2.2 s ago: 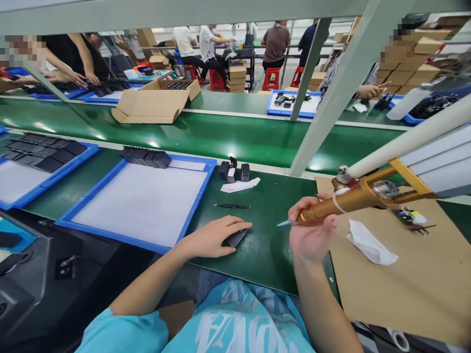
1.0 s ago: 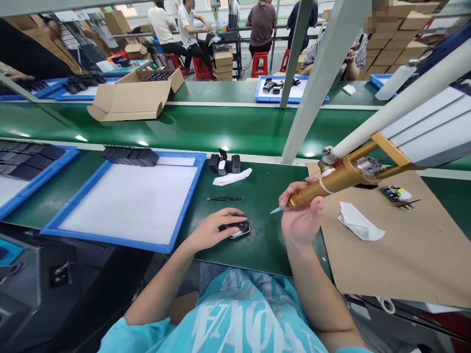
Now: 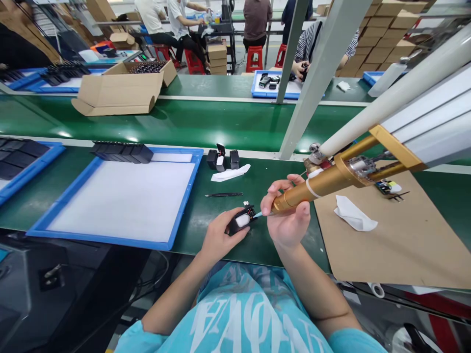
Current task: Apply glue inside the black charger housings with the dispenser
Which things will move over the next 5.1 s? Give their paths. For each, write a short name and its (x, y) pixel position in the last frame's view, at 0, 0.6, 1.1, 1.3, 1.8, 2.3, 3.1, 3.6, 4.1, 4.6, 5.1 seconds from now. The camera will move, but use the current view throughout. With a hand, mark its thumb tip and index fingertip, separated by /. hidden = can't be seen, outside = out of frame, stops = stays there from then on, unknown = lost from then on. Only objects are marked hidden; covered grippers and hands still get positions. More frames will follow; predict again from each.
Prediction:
gold glue dispenser: (355, 168) (352, 165) (347, 164) (347, 163) (350, 164) (364, 164) (370, 168) (369, 168) (368, 169) (363, 170) (362, 171)
black charger housing: (240, 221) (239, 220) (248, 218) (248, 219) (241, 217) (240, 216) (243, 218) (231, 216) (215, 204) (140, 151) (154, 153)
left hand: (246, 228)/(244, 210) (245, 226)/(242, 210) (255, 224)/(250, 210) (256, 223)/(251, 209) (246, 223)/(243, 209) (243, 211)/(248, 201) (248, 224)/(251, 215) (226, 199)/(235, 201) (207, 189)/(213, 186) (157, 149)/(150, 145) (250, 133)/(250, 119)
right hand: (306, 201)/(290, 180) (309, 201)/(288, 176) (299, 200)/(277, 176) (298, 200)/(276, 187) (315, 197)/(285, 175) (330, 192)/(305, 174) (340, 194)/(316, 180) (339, 193)/(320, 175) (339, 195)/(318, 176) (335, 195)/(315, 177) (337, 194)/(316, 180)

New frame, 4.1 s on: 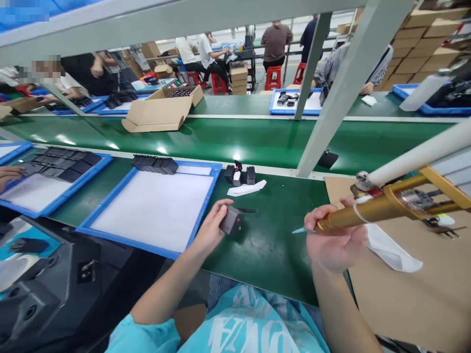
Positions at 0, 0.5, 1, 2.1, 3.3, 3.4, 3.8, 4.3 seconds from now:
gold glue dispenser: (403, 201) (397, 200) (396, 201) (402, 199) (400, 199) (400, 200) (400, 200) (394, 199)
black charger housing: (231, 221) (169, 164) (179, 167) stops
black charger housing: (328, 160) (328, 160) (328, 160) (274, 240) (278, 236) (279, 239) (277, 238) (273, 238)
left hand: (225, 204)/(230, 200) (182, 162)/(177, 158) (268, 150)/(269, 137) (258, 242)/(282, 231) (267, 240)/(267, 216) (265, 235)/(265, 217) (275, 246)/(270, 228) (272, 243)/(271, 227)
right hand: (367, 226)/(342, 201) (363, 226)/(338, 203) (365, 225)/(339, 206) (362, 225)/(337, 214) (365, 224)/(336, 212) (365, 224)/(336, 212) (362, 229)/(335, 212) (350, 229)/(318, 203)

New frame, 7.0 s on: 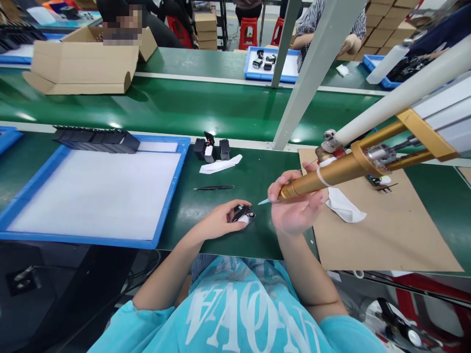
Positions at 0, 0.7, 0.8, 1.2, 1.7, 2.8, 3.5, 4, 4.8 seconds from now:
gold glue dispenser: (374, 156) (372, 156) (372, 155) (369, 157) (365, 158) (366, 156) (363, 157) (363, 155) (369, 156)
black charger housing: (244, 216) (245, 216) (245, 216) (242, 218) (242, 213) (221, 207) (139, 171) stops
black charger housing: (199, 148) (199, 148) (199, 148) (199, 148) (199, 148) (199, 148) (199, 148) (188, 150) (231, 210)
left hand: (246, 225)/(251, 206) (245, 220)/(251, 206) (245, 221)/(251, 204) (244, 229)/(243, 197) (245, 210)/(249, 202) (217, 190)/(226, 183) (163, 160)/(142, 137) (199, 162)/(195, 144) (235, 214)/(238, 199)

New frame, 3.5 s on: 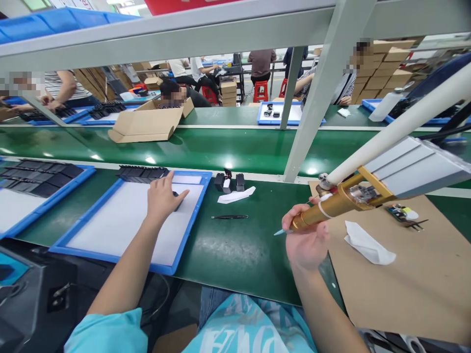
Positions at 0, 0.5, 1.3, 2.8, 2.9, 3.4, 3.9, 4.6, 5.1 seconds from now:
gold glue dispenser: (357, 193) (357, 192) (361, 193) (353, 196) (353, 197) (350, 193) (343, 191) (350, 190) (349, 189)
black charger housing: (219, 181) (211, 183) (245, 239) (252, 242) (252, 242) (252, 237) (257, 239) (249, 239) (253, 238)
left hand: (191, 190)/(178, 173) (218, 193)/(217, 178) (249, 244)/(252, 228) (259, 249)/(256, 235) (260, 249)/(256, 235) (257, 246)/(255, 229) (265, 247)/(263, 230) (249, 244)/(250, 225) (257, 242)/(260, 233)
right hand: (325, 220)/(311, 203) (326, 221)/(312, 203) (325, 219)/(311, 204) (319, 226)/(297, 209) (320, 227)/(298, 211) (315, 224)/(293, 202) (305, 222)/(286, 208) (321, 223)/(296, 198) (329, 219)/(305, 200)

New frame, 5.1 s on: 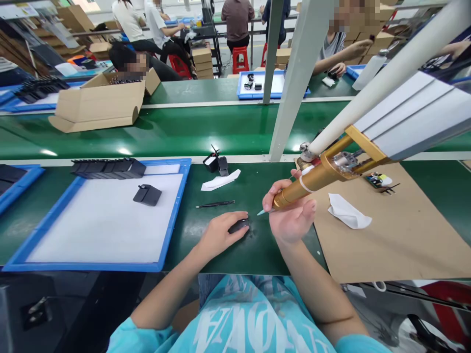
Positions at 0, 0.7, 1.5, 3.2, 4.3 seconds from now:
gold glue dispenser: (337, 163) (336, 164) (334, 167) (306, 191) (341, 168)
black charger housing: (148, 195) (148, 195) (131, 198) (135, 184) hidden
black charger housing: (239, 226) (246, 226) (157, 194) (159, 179) hidden
left hand: (245, 227)/(248, 217) (249, 229)/(246, 216) (166, 194)/(157, 187) (128, 175)/(149, 163) (180, 148)/(169, 135)
right hand: (316, 198)/(291, 180) (313, 195)/(293, 184) (315, 197)/(295, 173) (317, 187)/(305, 171) (316, 193)/(297, 172)

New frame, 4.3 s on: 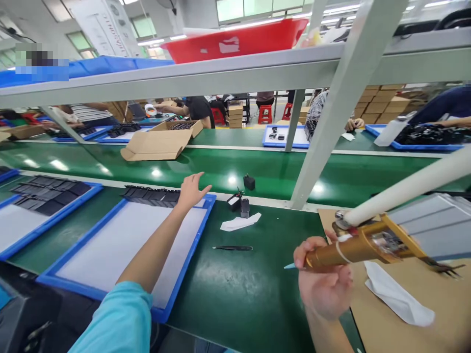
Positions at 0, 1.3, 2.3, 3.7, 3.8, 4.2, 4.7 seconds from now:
gold glue dispenser: (379, 241) (380, 237) (382, 237) (379, 249) stops
black charger housing: (249, 182) (245, 286) (254, 285) (266, 283) (266, 283) (278, 287) (280, 286)
left hand: (211, 185)/(204, 173) (251, 289)/(249, 257) (246, 277)/(248, 261) (269, 290)/(264, 272) (270, 289)/(265, 271) (283, 293)/(279, 275) (287, 292)/(281, 272)
right hand: (352, 266)/(327, 234) (349, 265)/(325, 236) (347, 264)/(325, 238) (344, 282)/(310, 245) (343, 282)/(311, 245) (337, 287)/(311, 247) (339, 288)/(310, 247)

